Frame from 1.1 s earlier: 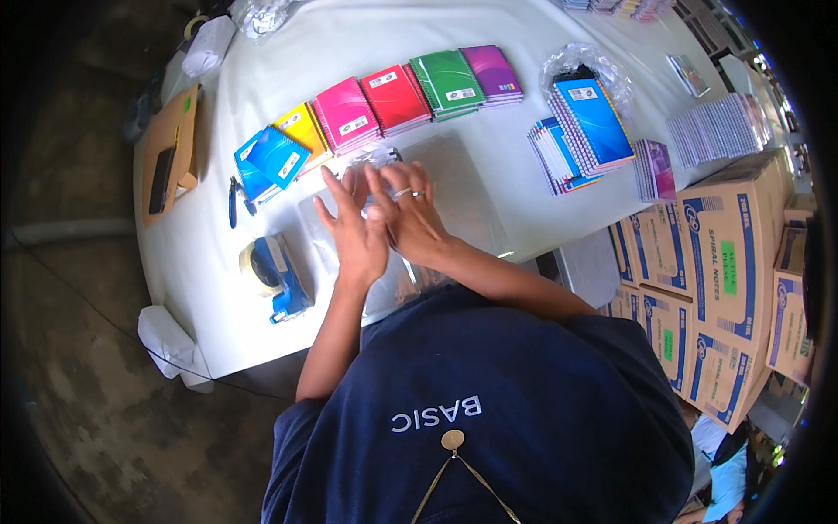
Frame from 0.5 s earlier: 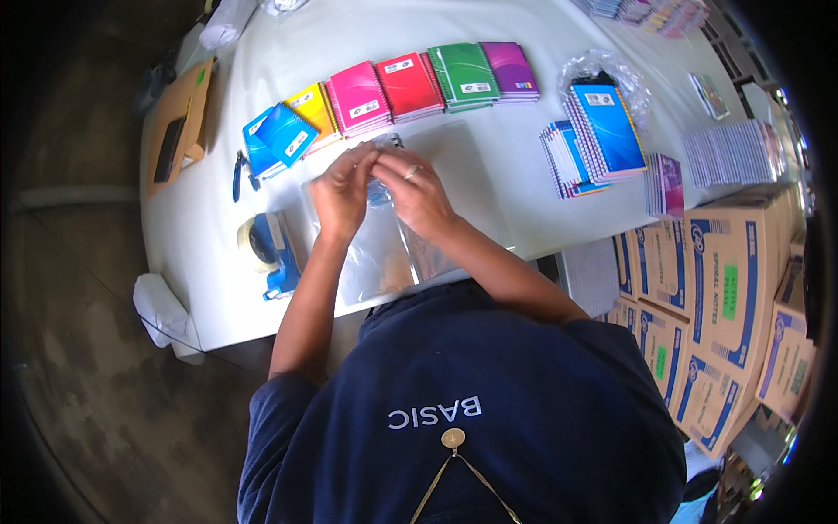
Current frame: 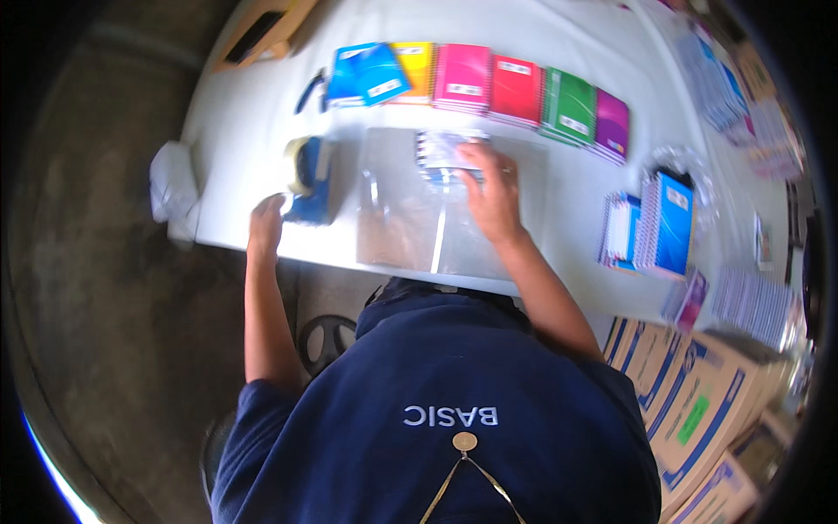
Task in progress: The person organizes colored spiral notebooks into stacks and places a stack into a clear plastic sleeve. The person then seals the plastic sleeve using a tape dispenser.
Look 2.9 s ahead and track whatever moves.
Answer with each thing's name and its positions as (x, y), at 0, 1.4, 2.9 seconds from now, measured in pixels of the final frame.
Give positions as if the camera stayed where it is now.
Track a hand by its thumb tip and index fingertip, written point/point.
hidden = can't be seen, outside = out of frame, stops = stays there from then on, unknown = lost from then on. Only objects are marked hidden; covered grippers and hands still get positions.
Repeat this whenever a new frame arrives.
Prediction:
notebook stack in clear plastic sleeve: (450, 155) (451, 151) (420, 187)
left hand: (290, 192)/(294, 190) (387, 163)/(405, 194) (422, 151)/(443, 165)
right hand: (463, 172)/(468, 149) (471, 174)/(451, 143) (436, 207)/(428, 167)

